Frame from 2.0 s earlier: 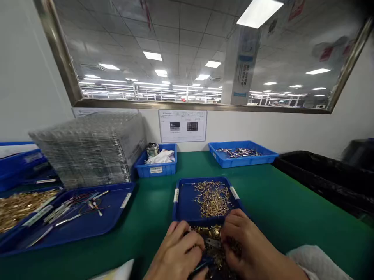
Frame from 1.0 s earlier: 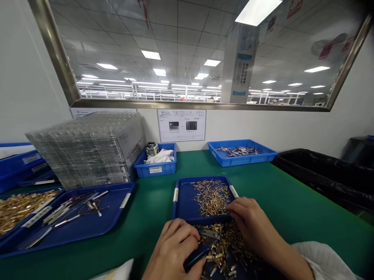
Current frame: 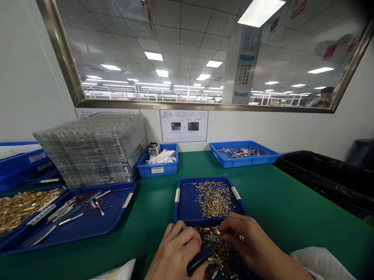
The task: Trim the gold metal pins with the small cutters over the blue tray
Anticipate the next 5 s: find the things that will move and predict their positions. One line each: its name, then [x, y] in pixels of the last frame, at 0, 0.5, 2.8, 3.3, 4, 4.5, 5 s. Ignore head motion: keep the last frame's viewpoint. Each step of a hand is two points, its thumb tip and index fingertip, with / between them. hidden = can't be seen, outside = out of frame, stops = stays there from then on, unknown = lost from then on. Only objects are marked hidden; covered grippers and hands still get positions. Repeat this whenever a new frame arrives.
right hand: [228, 234]/[222, 242] [231, 235]/[230, 242] [229, 253]/[226, 258] [230, 246]/[224, 251] [228, 229]/[224, 238] [227, 234]/[222, 242] [230, 233]/[232, 240]

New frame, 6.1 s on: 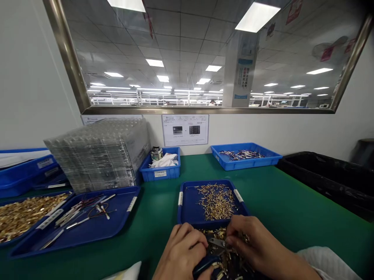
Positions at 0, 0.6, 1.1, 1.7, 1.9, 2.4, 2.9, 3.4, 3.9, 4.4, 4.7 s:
small blue-handled cutters: [209, 252] [205, 243] [207, 250] [208, 249] [208, 249] [210, 244] [212, 257] [209, 250] [203, 242] [207, 250] [207, 251]
gold metal pin: [226, 243] [225, 234] [223, 243] [223, 240] [223, 239] [229, 233] [227, 249] hidden hidden hidden hidden
gold metal pin: hidden hidden hidden hidden hidden hidden hidden [226, 240] [224, 232] [223, 241] [223, 241]
left hand: [204, 261]/[203, 267] [201, 252]/[200, 256] [202, 261]/[201, 264] [201, 256]/[203, 262] [202, 257]/[203, 264] [206, 256]/[207, 262] [211, 265]/[206, 271] [207, 259]/[207, 266] [200, 251]/[200, 257] [204, 262]/[203, 263] [204, 261]/[204, 261]
right hand: [233, 236]/[233, 246] [231, 234]/[228, 243] [230, 237]/[228, 249] [231, 238]/[227, 246] [232, 238]/[227, 246] [232, 232]/[235, 240] [238, 249]/[233, 255] [227, 237]/[232, 249] [233, 235]/[227, 238] [230, 236]/[227, 245] [229, 238]/[226, 245]

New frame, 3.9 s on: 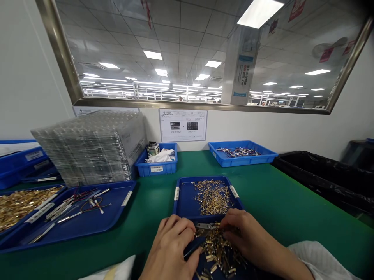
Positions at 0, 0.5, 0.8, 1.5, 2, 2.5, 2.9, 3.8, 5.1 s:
small blue-handled cutters: [198, 236] [202, 244] [202, 245] [206, 240] [206, 252] [203, 244] [202, 241] [200, 240] [204, 245]
gold metal pin: [219, 227] [218, 235] [218, 235] [223, 228] [222, 242] [228, 206] hidden hidden hidden
left hand: [194, 245]/[195, 251] [198, 255]/[197, 257] [198, 254]/[199, 254] [202, 248]/[204, 253] [204, 257]/[202, 264] [202, 254]/[203, 259] [200, 247]/[200, 254] [198, 249]/[199, 253] [201, 253]/[201, 258]
right hand: [228, 230]/[222, 233] [225, 231]/[221, 239] [224, 233]/[220, 239] [227, 226]/[231, 234] [234, 243]/[228, 248] [235, 214]/[229, 214] outside/[239, 229] [230, 227]/[225, 232] [227, 233]/[223, 241]

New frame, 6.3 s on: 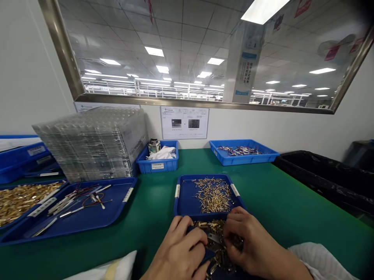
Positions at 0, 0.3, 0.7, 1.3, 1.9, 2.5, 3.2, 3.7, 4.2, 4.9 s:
small blue-handled cutters: [209, 247] [205, 241] [201, 236] [203, 242] [205, 239] [208, 249] [201, 237] [198, 232] [198, 230] [192, 222]
pile of untrimmed gold pins: [221, 247] [221, 247] [221, 247] [221, 247] [221, 247] [221, 247] [221, 247] [221, 247] [212, 247] [229, 235]
gold metal pin: [223, 240] [228, 204] hidden hidden hidden hidden hidden hidden hidden hidden
gold metal pin: hidden hidden hidden [220, 234] [222, 229] [225, 239] [228, 207] hidden hidden hidden
left hand: [205, 256]/[207, 263] [202, 249]/[205, 253] [200, 244]/[203, 247] [200, 251]/[200, 255] [205, 246]/[207, 251] [206, 256]/[207, 261] [201, 241]/[203, 247] [197, 241]/[197, 247] [195, 236]/[197, 241] [188, 227]/[190, 233]
right hand: [233, 242]/[230, 248] [233, 211]/[227, 211] [226, 214]/[224, 224] [230, 228]/[223, 239] [230, 230]/[230, 238] [236, 243]/[230, 246] [233, 210]/[226, 213] [228, 228]/[224, 238] [222, 264]/[213, 257] [191, 279]/[189, 277]

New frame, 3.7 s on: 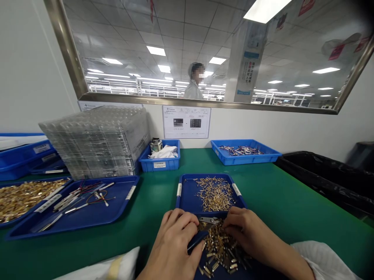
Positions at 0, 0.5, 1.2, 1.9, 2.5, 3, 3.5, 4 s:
small blue-handled cutters: [200, 230] [200, 228] [194, 220] [187, 210] [199, 230] [201, 234] [201, 233] [205, 230]
pile of untrimmed gold pins: [221, 243] [215, 244] [231, 232] [237, 228] [231, 243] stops
left hand: [199, 238]/[199, 244] [197, 233]/[199, 239] [190, 225]/[192, 231] [184, 216]/[184, 221] [198, 238]/[196, 242] [201, 240]/[200, 246] [201, 239]/[201, 244] [205, 239]/[207, 243]
right hand: [229, 227]/[226, 237] [223, 262]/[215, 254] [193, 275]/[191, 274] [193, 237]/[190, 233] [221, 219]/[221, 225] [224, 222]/[218, 228] [224, 222]/[221, 229] [229, 223]/[230, 230]

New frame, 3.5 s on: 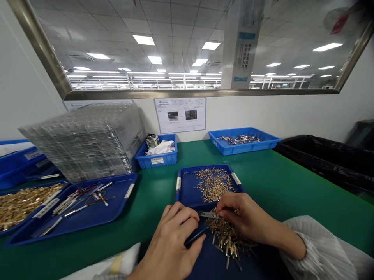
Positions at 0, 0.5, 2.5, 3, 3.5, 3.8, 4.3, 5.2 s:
small blue-handled cutters: [200, 225] [203, 223] [199, 214] [193, 214] [198, 218] [204, 229] [206, 232] [207, 233]
pile of untrimmed gold pins: [230, 236] [230, 236] [230, 236] [226, 227] [228, 234] stops
left hand: [201, 231]/[201, 236] [204, 231]/[206, 235] [201, 225]/[194, 218] [198, 221]/[194, 220] [197, 224]/[196, 230] [203, 237]/[203, 241] [208, 239]/[209, 242] [209, 241]/[210, 243]
right hand: [223, 212]/[220, 219] [228, 212]/[229, 220] unknown

